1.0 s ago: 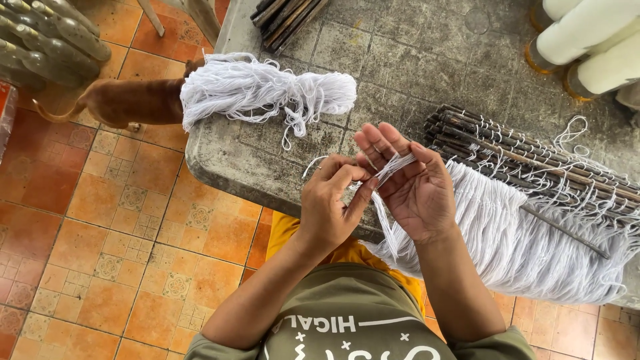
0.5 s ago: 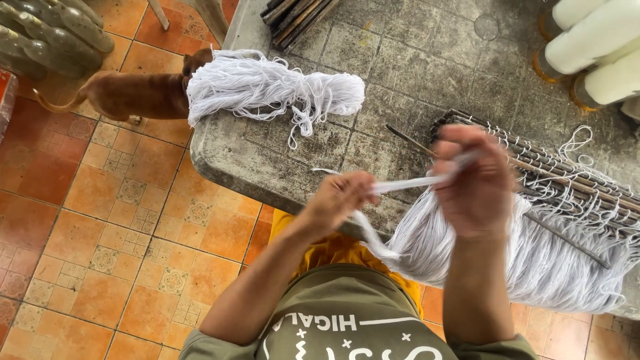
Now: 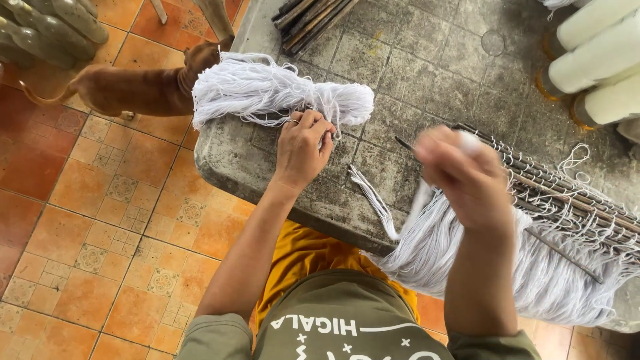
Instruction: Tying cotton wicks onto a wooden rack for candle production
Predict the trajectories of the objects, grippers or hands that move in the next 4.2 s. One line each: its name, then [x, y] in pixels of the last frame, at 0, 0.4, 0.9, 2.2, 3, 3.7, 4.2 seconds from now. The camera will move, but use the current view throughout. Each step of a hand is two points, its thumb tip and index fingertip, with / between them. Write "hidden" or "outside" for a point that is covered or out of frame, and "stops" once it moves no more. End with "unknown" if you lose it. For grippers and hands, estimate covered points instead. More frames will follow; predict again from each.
small bunch of white cotton wicks: [440, 175] [361, 107] [375, 150] [481, 144] [390, 177] [403, 194] [449, 171]
single white cotton wick strand: hidden hidden [345, 145] [415, 169] [418, 163] [422, 169] [404, 190]
left hand: [328, 135]/[331, 133] [325, 141]/[325, 133] [323, 129]/[332, 94] [368, 186]/[388, 181] [348, 196]/[348, 204] [387, 203]/[379, 211] [388, 212]/[384, 228]
right hand: [444, 151]/[422, 159] [345, 119]/[351, 113] [356, 163]/[361, 159] [447, 150]/[438, 140] [375, 183]/[368, 195] [378, 194]/[373, 194] [425, 166]/[419, 167]

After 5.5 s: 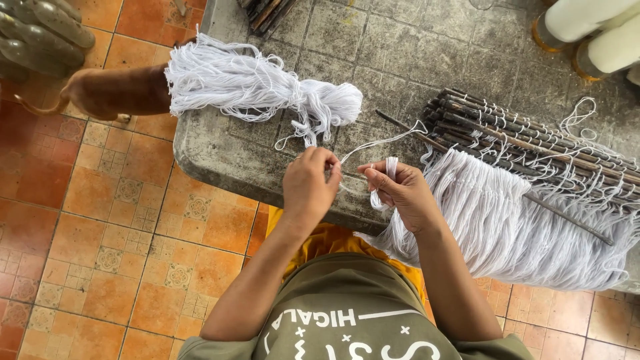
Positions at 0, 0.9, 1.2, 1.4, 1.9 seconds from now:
small bunch of white cotton wicks: [390, 170] [383, 174] [391, 166] [550, 127] [425, 154]
single white cotton wick strand: [370, 145] [402, 155] [370, 175] [404, 139] [340, 144]
left hand: [339, 170]/[335, 169] [355, 176]/[340, 169] [371, 186]/[384, 167] [328, 174]/[340, 180] [286, 162]/[286, 158]
right hand: [368, 169]/[364, 169] [360, 176]/[353, 164] [356, 166]/[355, 156] [503, 91]/[515, 98] [379, 172]/[396, 172]

